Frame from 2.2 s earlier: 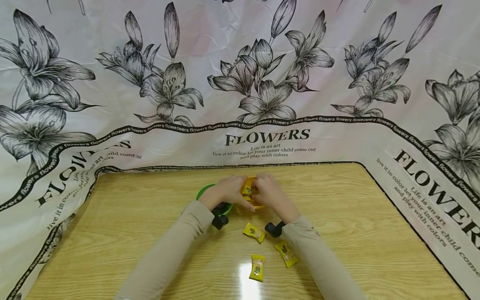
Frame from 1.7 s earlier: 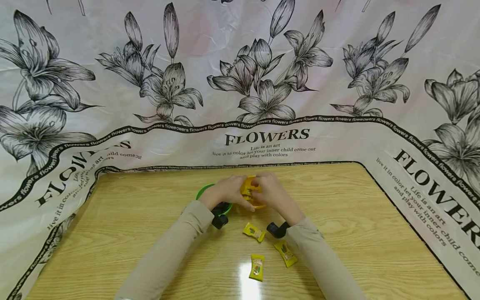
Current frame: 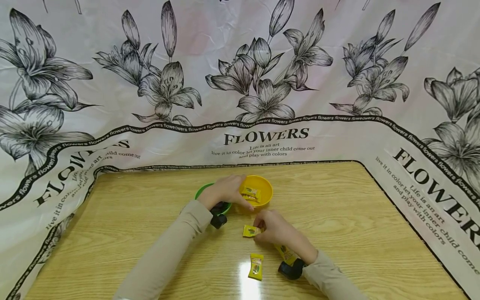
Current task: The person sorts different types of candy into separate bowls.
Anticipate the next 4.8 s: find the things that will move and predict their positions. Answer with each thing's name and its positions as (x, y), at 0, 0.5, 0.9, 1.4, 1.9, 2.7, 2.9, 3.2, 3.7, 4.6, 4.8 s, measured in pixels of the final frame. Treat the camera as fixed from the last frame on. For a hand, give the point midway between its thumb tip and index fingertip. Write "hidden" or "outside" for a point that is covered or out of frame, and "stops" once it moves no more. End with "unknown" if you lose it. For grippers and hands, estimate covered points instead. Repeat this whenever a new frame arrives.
yellow wrapped candy: (253, 231) (257, 221) (261, 199) (251, 194) (248, 197) stops
right hand: (258, 232) (263, 223) (268, 201) (258, 197) (255, 201) (255, 196) (252, 203) (252, 226) (255, 258) (254, 265) (254, 259)

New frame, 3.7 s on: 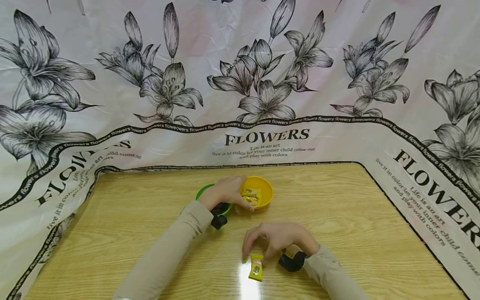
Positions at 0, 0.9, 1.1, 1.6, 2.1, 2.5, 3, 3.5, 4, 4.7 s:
yellow wrapped candy: (257, 268) (251, 268) (250, 261) (251, 231) (252, 192) stops
right hand: (256, 258) (255, 265) (255, 259) (256, 231) (259, 193) (258, 196) (255, 198) (254, 199) (260, 198) (285, 230)

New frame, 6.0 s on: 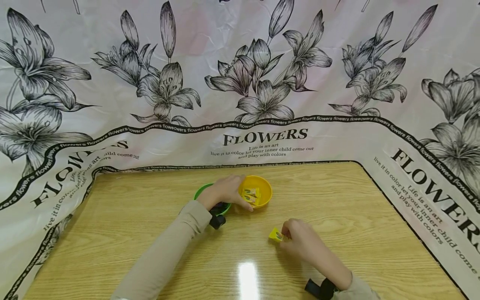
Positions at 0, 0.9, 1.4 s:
yellow wrapped candy: (278, 236) (260, 190) (256, 194)
right hand: (285, 240) (265, 193) (263, 195)

